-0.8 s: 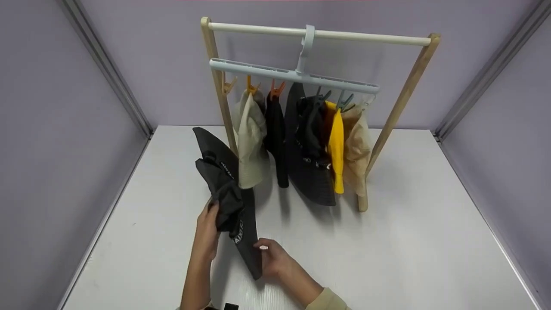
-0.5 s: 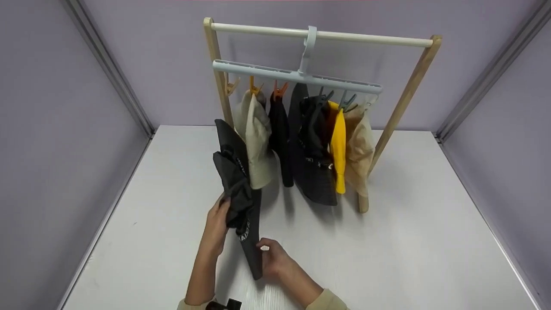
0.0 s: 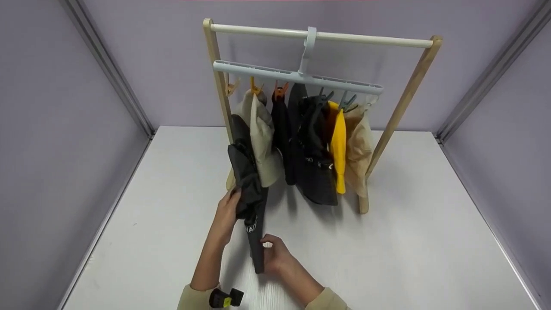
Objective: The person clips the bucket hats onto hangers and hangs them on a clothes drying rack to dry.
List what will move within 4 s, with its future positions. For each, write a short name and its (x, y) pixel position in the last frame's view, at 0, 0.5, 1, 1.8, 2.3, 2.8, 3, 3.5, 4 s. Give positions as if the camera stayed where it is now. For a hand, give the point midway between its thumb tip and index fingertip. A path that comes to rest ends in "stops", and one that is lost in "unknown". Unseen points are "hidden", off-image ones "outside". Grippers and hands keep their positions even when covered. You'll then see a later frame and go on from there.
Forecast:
left hand: (240, 185) (239, 178) (233, 173) (232, 165) (231, 166) (230, 167) stops
right hand: (258, 243) (257, 239) (255, 236) (253, 235) (262, 236) (272, 220) (272, 197) (241, 110) unknown

